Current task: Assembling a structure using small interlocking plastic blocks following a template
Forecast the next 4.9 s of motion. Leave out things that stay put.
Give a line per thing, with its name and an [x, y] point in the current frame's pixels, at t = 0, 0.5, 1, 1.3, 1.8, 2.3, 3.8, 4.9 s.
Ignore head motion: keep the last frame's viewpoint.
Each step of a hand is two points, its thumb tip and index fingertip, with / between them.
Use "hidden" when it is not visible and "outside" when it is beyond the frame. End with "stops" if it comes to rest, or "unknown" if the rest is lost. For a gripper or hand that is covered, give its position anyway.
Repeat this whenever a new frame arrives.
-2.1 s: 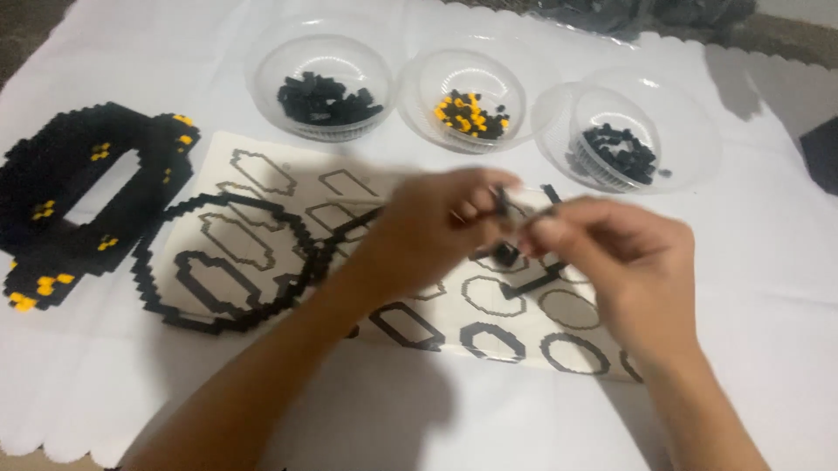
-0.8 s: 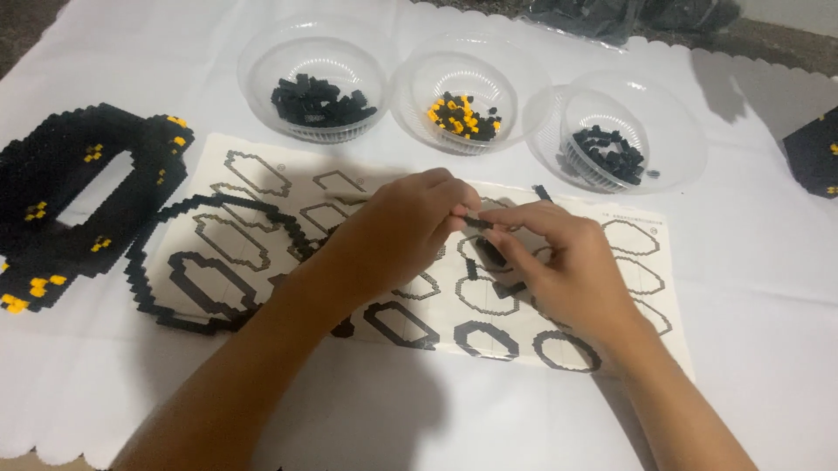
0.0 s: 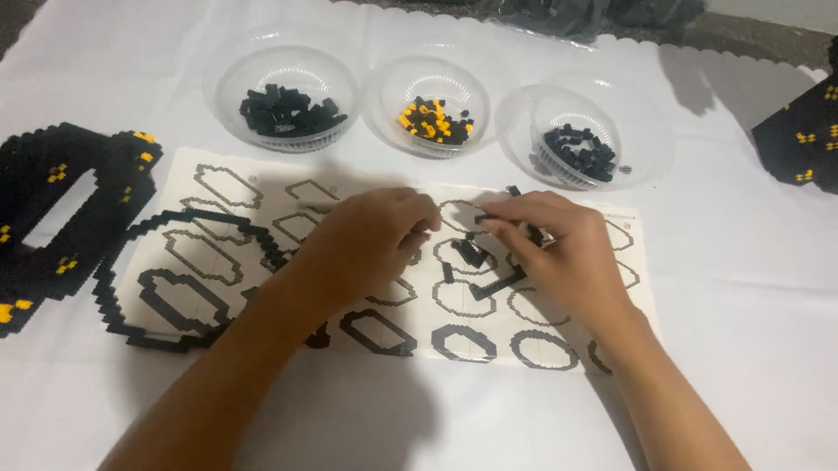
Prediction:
black stepped block strip: [521, 271] [521, 271] [541, 276] [539, 272] [550, 266] [559, 261] [554, 258] [562, 247]
small oblong black block: [484, 220] [482, 238] [480, 243] [480, 243] [480, 243] [480, 243] hidden hidden
left hand: [416, 234]/[425, 227] [449, 263]/[461, 263] [428, 241]/[439, 229] [415, 213]/[421, 207] [424, 259]/[438, 254] [441, 241]/[491, 228] [430, 210]/[444, 207] [440, 204]/[448, 194]
right hand: [492, 225]/[482, 204] [505, 264]/[488, 240] [508, 300]/[505, 291] [498, 302]/[496, 284] [507, 290]/[504, 276] [514, 280]/[505, 263] [506, 272]/[513, 269] [523, 256]/[522, 248]

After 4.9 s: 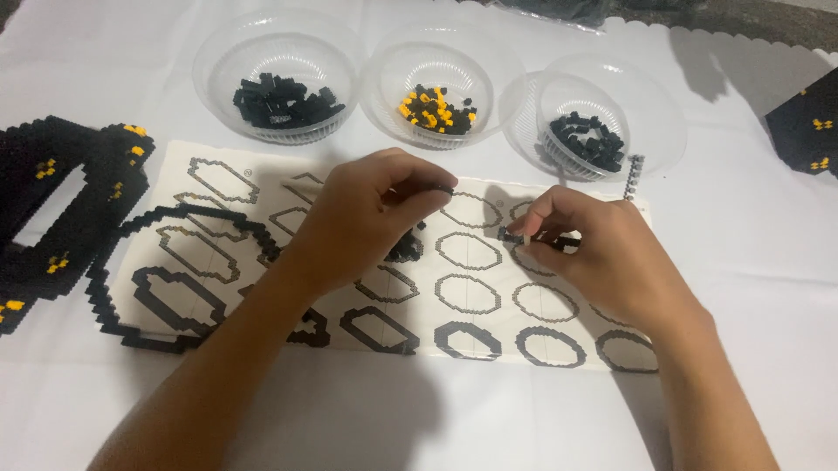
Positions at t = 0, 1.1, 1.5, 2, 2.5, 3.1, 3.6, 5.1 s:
black stepped block strip: [574, 242] [558, 174] [592, 189] [576, 199] [587, 206] [586, 209] [588, 207] [576, 206]
tiny black block: [449, 191] [465, 184] [465, 182] [463, 189] [471, 194] [475, 198] [477, 198] hidden
left hand: [443, 197]/[451, 186] [458, 190]/[468, 173] [458, 191]/[468, 165] [459, 197]/[464, 171] [458, 197]/[465, 184] [464, 202]/[467, 187] [465, 201]/[468, 186] [465, 213]/[464, 199]
right hand: [530, 249]/[529, 241] [505, 214]/[500, 212] [508, 206]/[485, 197] [501, 214]/[486, 201] [493, 220]/[495, 186] [495, 224]/[495, 186] [497, 223]/[496, 186] [484, 232]/[488, 183]

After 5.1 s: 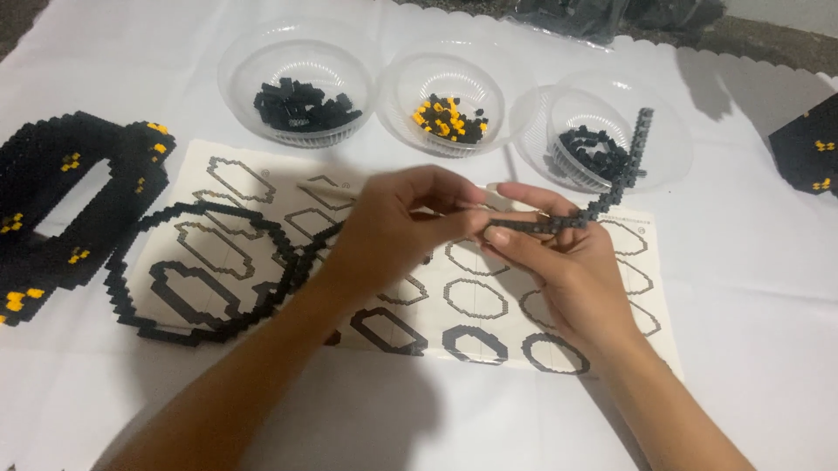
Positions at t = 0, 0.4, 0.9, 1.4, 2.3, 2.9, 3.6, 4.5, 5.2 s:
black stepped block strip: [587, 216] [595, 214] [599, 201] [537, 224] [638, 189] [677, 181] [645, 186] [556, 217] [577, 267]
black stepped block strip with offset tip: [312, 249] [312, 249] [312, 249] [312, 249] [303, 262] [335, 282] [380, 294] [452, 267] [452, 267]
left hand: [480, 218]/[478, 205] [469, 203]/[469, 181] [386, 177]/[395, 172] [449, 244]/[456, 212] [315, 249]/[319, 225] [368, 274]/[378, 250] [368, 332]/[362, 329] [425, 202]/[435, 221] [413, 218]/[421, 235]
right hand: [496, 237]/[501, 191] [512, 224]/[517, 191] [554, 194]/[539, 181] [507, 222]/[487, 204] [570, 184]/[556, 167] [606, 165]/[583, 168] [596, 169]/[582, 174] [517, 234]/[521, 222] [549, 295]/[582, 332]

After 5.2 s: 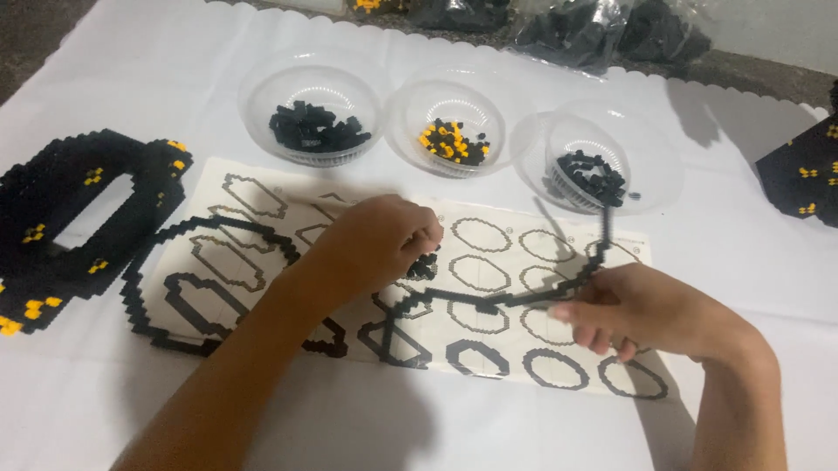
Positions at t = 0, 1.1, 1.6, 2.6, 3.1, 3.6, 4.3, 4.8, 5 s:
black stepped block strip: [576, 283] [574, 305] stops
small black block piece: hidden hidden [489, 247] [515, 237] [515, 234] [513, 237] [514, 241] [513, 248] [510, 253]
left hand: [419, 235]/[426, 251] [444, 265]/[446, 260] [491, 248]/[494, 249] [497, 231]/[505, 214] [501, 230]/[511, 228] [500, 232]/[509, 227] [507, 237]/[512, 232] [507, 249]/[514, 227] [502, 252]/[509, 233]
right hand: [549, 311]/[580, 347] [518, 258]/[514, 244] [494, 250]/[485, 234] [523, 248]/[513, 227] [523, 250]/[519, 228] [518, 248]/[514, 231] [518, 250]/[510, 236] [515, 256]/[526, 212] [513, 260]/[521, 217]

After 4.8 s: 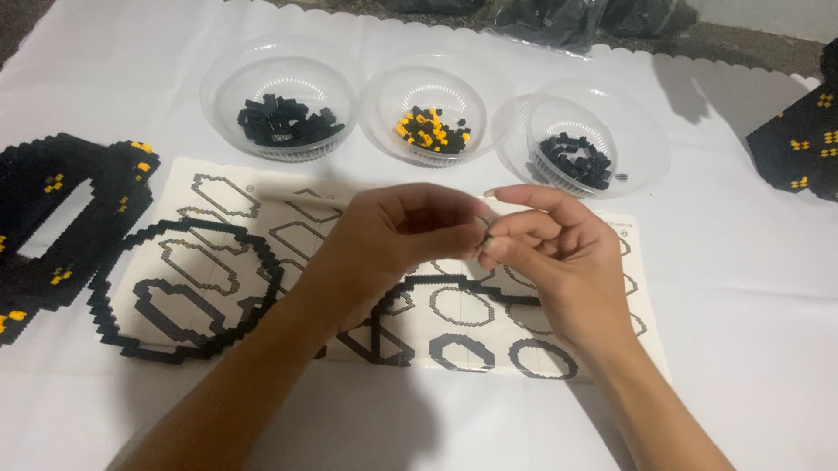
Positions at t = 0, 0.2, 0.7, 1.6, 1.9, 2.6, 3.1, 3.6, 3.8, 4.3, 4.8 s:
black stepped block strip with offset tip: [398, 288] [398, 288] [398, 288] [396, 180] [400, 178] [427, 173] [421, 155] [421, 142] [426, 143] [449, 148] [448, 145]
small black block piece: [486, 237] [483, 243] [484, 224] [507, 230] [501, 230] [488, 230] [477, 230] [485, 230] [485, 231] [473, 231] [476, 230]
left hand: [477, 239]/[486, 215] [473, 242]/[482, 221] [462, 222]/[476, 208] [409, 187]/[419, 159] [429, 191]/[424, 152] [436, 192]/[442, 136] [440, 213]/[451, 187] [432, 203]/[448, 177] [439, 210]/[452, 182] [458, 223]/[465, 193] [460, 222]/[466, 196]
right hand: [489, 245]/[499, 199] [486, 250]/[494, 204] [494, 236]/[484, 208] [519, 220]/[509, 211] [440, 275]/[433, 269] [456, 262]/[445, 261] [488, 236]/[474, 231] [497, 237]/[479, 220] [493, 239]/[482, 225] [485, 242]/[478, 226] [488, 242]/[489, 225]

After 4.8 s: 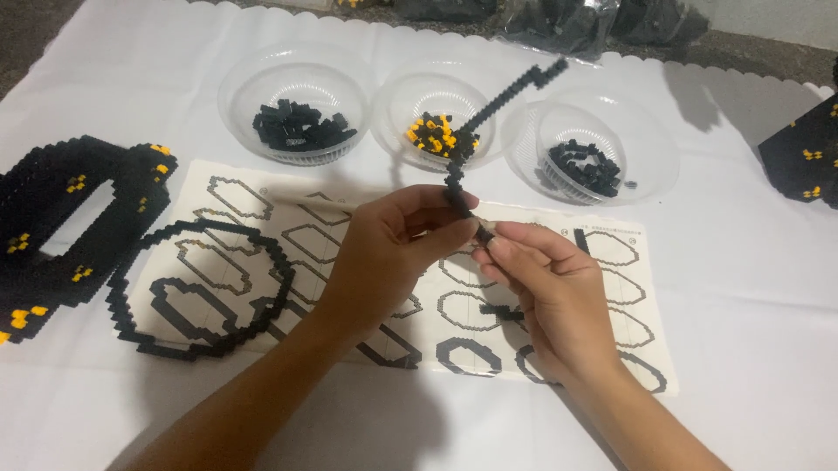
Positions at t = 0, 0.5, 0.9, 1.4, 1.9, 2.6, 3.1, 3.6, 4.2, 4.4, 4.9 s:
black stepped block strip with offset tip: [460, 153] [458, 152] [455, 153] [453, 153] [453, 153] [454, 154] [453, 153] [454, 154] [458, 159] [465, 165] [440, 143]
small black block piece: [484, 235] [484, 236] [482, 237] [481, 239] [479, 239] [480, 240] [480, 241] [480, 240] [478, 244] [479, 249] [459, 236]
left hand: [470, 228]/[476, 202] [469, 229]/[475, 204] [468, 226]/[473, 207] [466, 227]/[471, 207] [465, 229]/[470, 209] [466, 230]/[470, 209] [467, 227]/[471, 207] [469, 228]/[470, 207] [469, 234]/[471, 216] [476, 239]/[478, 222] [442, 214]/[457, 203]
right hand: [496, 248]/[498, 231] [497, 250]/[499, 231] [494, 252]/[497, 226] [494, 252]/[494, 228] [493, 253]/[493, 229] [492, 254]/[492, 230] [492, 255]/[494, 229] [492, 257]/[496, 227] [491, 260]/[490, 225] [489, 258]/[491, 225] [491, 247]/[480, 210]

